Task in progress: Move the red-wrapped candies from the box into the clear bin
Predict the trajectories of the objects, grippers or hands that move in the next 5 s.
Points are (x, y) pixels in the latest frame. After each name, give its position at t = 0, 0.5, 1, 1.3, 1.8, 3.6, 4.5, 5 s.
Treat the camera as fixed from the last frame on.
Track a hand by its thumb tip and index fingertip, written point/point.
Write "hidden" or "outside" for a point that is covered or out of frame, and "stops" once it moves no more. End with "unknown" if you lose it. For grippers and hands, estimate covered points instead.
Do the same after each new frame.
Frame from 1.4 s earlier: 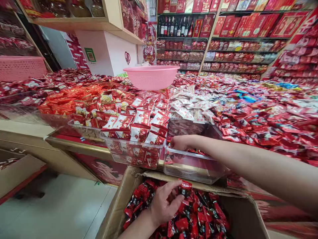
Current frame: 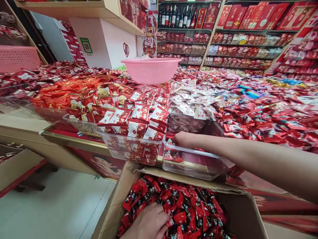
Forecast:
red-wrapped candy: hidden hidden (186, 216) (196, 191) (196, 196) (187, 141) hidden hidden
red-wrapped candy: hidden hidden hidden hidden hidden (173, 198) (241, 186) hidden
left hand: (165, 227)/(168, 225) (172, 210)/(178, 197) (171, 202)/(176, 192) (190, 201)/(190, 190) (194, 207)/(191, 193) (181, 202)/(181, 195) (201, 182)/(204, 174) (197, 131)/(209, 124)

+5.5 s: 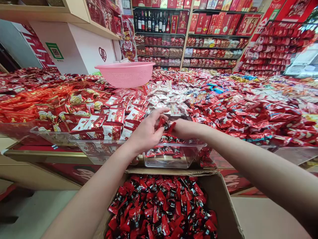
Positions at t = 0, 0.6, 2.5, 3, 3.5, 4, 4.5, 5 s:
red-wrapped candy: hidden hidden hidden hidden (174, 207) (175, 208) (168, 194) (170, 192)
red-wrapped candy: hidden hidden hidden hidden hidden (165, 186) (154, 194) (153, 196)
right hand: (173, 136)/(172, 138) (173, 128)/(170, 124) (167, 134)/(166, 135) (181, 234)/(174, 202) (185, 212)/(175, 207) (177, 193)/(174, 186) (173, 200)/(170, 196) (173, 193)/(173, 193)

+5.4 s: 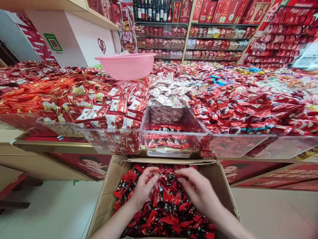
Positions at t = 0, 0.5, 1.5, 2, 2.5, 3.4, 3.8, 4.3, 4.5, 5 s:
red-wrapped candy: (164, 155) (157, 128) hidden hidden hidden hidden hidden hidden hidden hidden
red-wrapped candy: (156, 181) (153, 185) (153, 184) (155, 183) (169, 170) hidden hidden hidden hidden hidden
left hand: (157, 178)/(159, 170) (157, 191)/(161, 175) (158, 189)/(162, 179) (157, 193)/(160, 172) (168, 182)/(163, 169) (163, 209)/(168, 205) (163, 205)/(168, 203) (162, 201)/(166, 200) (161, 198)/(164, 191) (160, 193)/(165, 188)
right hand: (184, 181)/(177, 174) (161, 130)/(158, 129) (153, 143)/(155, 140) (160, 162)/(161, 160) (173, 172)/(173, 167) (163, 147)/(164, 141) (163, 145)/(164, 143) (163, 118)/(164, 117) (170, 175)/(169, 174) (179, 191)/(178, 192)

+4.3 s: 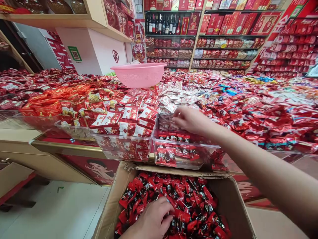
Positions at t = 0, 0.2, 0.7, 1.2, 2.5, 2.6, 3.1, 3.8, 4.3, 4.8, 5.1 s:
red-wrapped candy: hidden hidden (189, 210) (180, 184) (183, 137) (180, 137) hidden hidden hidden hidden hidden
red-wrapped candy: hidden hidden hidden hidden hidden hidden hidden hidden (184, 183) (195, 156) (179, 191)
left hand: (171, 216)/(176, 214) (170, 212)/(173, 204) (170, 206)/(175, 201) (177, 183)/(178, 186) (174, 194)/(175, 186) (173, 194)/(174, 186) (174, 194)/(176, 189) (170, 185)/(169, 177) (172, 169)/(176, 163) (187, 200)/(179, 173) (184, 201)/(183, 192)
right hand: (176, 126)/(176, 126) (184, 188)/(182, 187) (191, 206)/(189, 208) (190, 188)/(188, 183) (189, 143)/(186, 141) (185, 151)/(185, 147) (180, 156)/(183, 153) (179, 131)/(177, 131) (190, 192)/(187, 180) (200, 166)/(202, 165) (190, 199)/(177, 188)

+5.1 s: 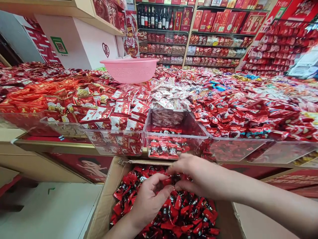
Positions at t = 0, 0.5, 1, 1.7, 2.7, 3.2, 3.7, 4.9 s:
red-wrapped candy: (169, 179) (178, 130) hidden hidden hidden hidden hidden hidden
red-wrapped candy: hidden hidden hidden hidden (184, 178) (178, 185) (164, 116) (153, 122)
left hand: (173, 188)/(172, 181) (160, 185)/(163, 183) (160, 188)/(164, 187) (162, 194)/(167, 192) (172, 187)/(173, 177) (172, 184)/(171, 188) (160, 178)/(160, 178) (166, 182)/(165, 176)
right hand: (178, 185)/(166, 176) (185, 134)/(181, 132) (175, 147)/(179, 145) unknown

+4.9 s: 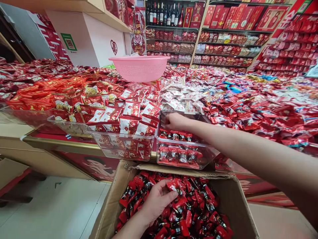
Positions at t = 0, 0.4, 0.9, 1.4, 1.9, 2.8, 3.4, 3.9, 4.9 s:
red-wrapped candy: (174, 186) (177, 180) (183, 180) (172, 127) (168, 130) hidden hidden hidden hidden
red-wrapped candy: hidden hidden hidden hidden hidden hidden hidden (184, 193) (185, 124)
left hand: (178, 192)/(176, 184) (177, 185)/(173, 175) (175, 187)/(171, 174) (153, 188)/(157, 186) (154, 189)/(158, 187) (154, 189)/(159, 188) (170, 208)/(174, 214) (171, 194)/(171, 194) (171, 197)/(170, 197)
right hand: (165, 127)/(167, 126) (190, 182)/(187, 175) (199, 195)/(198, 189) (173, 132)/(175, 130) (171, 135)/(174, 132) (166, 133)/(162, 129) (184, 234)/(175, 199) (190, 194)/(192, 192) (186, 120)/(185, 119)

